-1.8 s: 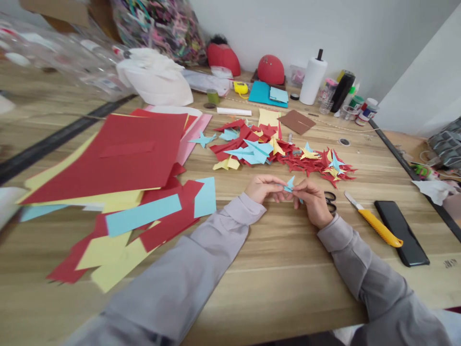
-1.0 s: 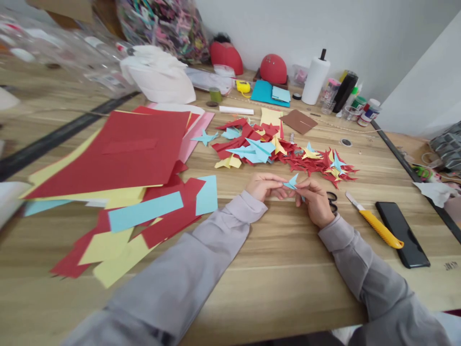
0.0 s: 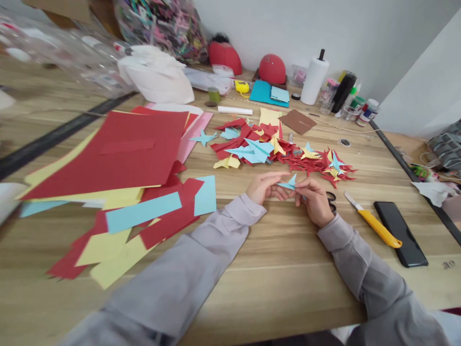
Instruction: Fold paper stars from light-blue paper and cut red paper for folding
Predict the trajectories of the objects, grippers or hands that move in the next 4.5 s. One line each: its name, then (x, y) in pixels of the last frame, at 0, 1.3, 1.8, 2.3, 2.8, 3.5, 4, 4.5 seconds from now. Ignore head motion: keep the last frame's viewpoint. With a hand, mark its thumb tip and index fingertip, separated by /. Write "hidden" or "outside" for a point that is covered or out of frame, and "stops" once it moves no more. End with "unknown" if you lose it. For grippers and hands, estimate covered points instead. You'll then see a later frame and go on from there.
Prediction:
left hand: (283, 179)/(291, 176) (290, 187)/(283, 166) (291, 189)/(280, 184) (292, 189)/(284, 182) (291, 187)/(283, 180) (289, 186)/(286, 179) (291, 188)/(287, 183) (293, 189)/(288, 183)
right hand: (296, 189)/(298, 189) (289, 189)/(292, 188) (289, 189)/(287, 199) (290, 191)/(290, 199) (287, 191)/(290, 199) (291, 188)/(286, 199) (288, 193)/(285, 203) (288, 193)/(285, 204)

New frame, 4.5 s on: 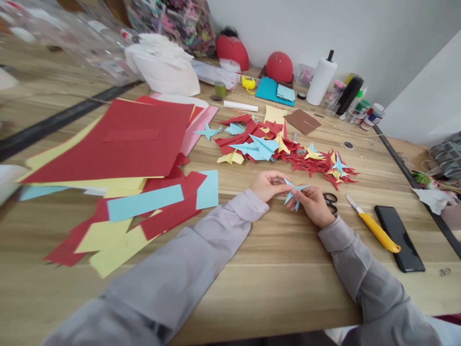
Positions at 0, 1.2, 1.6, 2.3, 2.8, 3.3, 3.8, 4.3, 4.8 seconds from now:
light-blue paper star: (295, 191) (294, 192) (294, 191) (291, 182) (289, 184) stops
left hand: (297, 188)/(291, 183) (291, 180)/(288, 175) (285, 175)/(287, 172) (290, 177)/(287, 170) (294, 189)/(291, 171) (295, 192)/(292, 172) (294, 191)/(291, 171) (294, 191)/(292, 171) (295, 194)/(293, 174)

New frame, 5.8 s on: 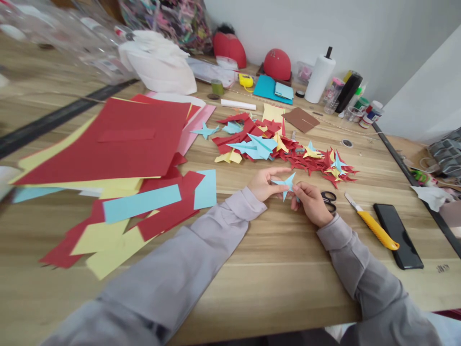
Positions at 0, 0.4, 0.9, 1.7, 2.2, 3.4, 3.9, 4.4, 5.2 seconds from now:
left hand: (292, 189)/(292, 170) (292, 189)/(288, 167) (290, 181)/(288, 166) (283, 171)/(284, 164) (289, 182)/(291, 183) (297, 191)/(290, 184) (292, 183)/(288, 179) (292, 182)/(290, 179) (288, 183)/(284, 175)
right hand: (293, 186)/(291, 197) (293, 186)/(293, 197) (294, 184)/(292, 194) (296, 182)/(292, 192) (296, 181)/(293, 190) (294, 187)/(295, 188) (289, 182)/(291, 183) (292, 183)/(297, 184) (287, 183)/(287, 188)

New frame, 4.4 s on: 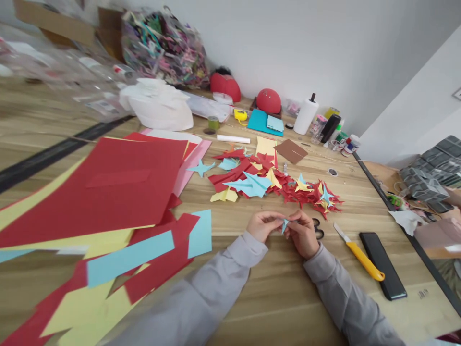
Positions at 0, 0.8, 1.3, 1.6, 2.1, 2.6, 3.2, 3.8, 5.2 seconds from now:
light-blue paper star: (285, 224) (277, 222) (280, 222) (279, 219) (279, 221) (280, 221) (281, 221) (276, 221) (272, 222)
left hand: (288, 223)/(285, 218) (285, 223)/(279, 214) (285, 222)/(280, 216) (282, 219)/(279, 214) (281, 219)/(278, 216) (283, 221)/(278, 216) (282, 217)/(278, 212) (283, 221)/(280, 218) (280, 221)/(280, 224)
right hand: (288, 223)/(292, 223) (283, 223)/(283, 228) (286, 220)/(284, 217) (282, 220)/(280, 214) (280, 222)/(279, 222) (282, 222)/(283, 226) (281, 224)/(282, 222) (285, 222)/(283, 220) (283, 221)/(280, 223)

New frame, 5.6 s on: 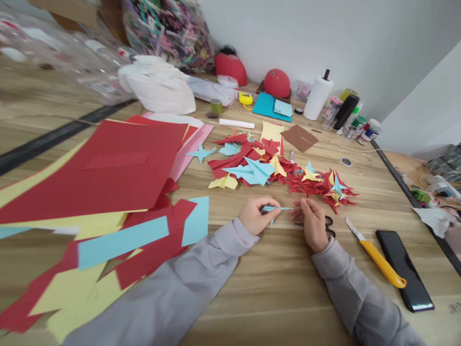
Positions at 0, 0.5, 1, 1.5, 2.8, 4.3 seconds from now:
light-blue paper star: (272, 210) (274, 213) (275, 212) (281, 210) (277, 211) (289, 206)
right hand: (302, 198)/(296, 205) (285, 212)/(282, 222) (294, 205)/(289, 219) (292, 205)/(292, 215) (285, 211)/(285, 217) (281, 215)/(280, 213)

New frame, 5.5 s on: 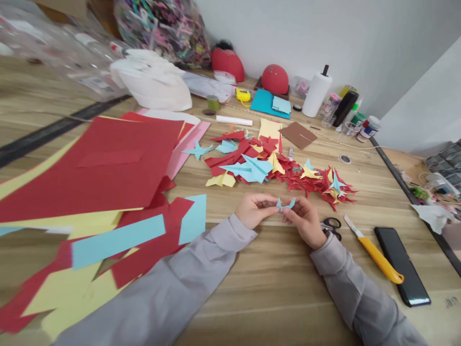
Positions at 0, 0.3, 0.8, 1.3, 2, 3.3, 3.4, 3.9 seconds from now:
left hand: (283, 210)/(281, 204) (281, 207)/(278, 200) (280, 206)/(279, 201) (278, 200)/(275, 195) (280, 203)/(278, 201) (279, 202)/(276, 197) (278, 201)/(275, 196) (279, 203)/(278, 200)
right hand: (283, 210)/(286, 206) (288, 206)/(296, 200) (287, 206)/(292, 205) (283, 213)/(288, 213) (288, 205)/(287, 206) (297, 199)/(297, 201) (293, 202)/(295, 201) (284, 207)/(284, 203)

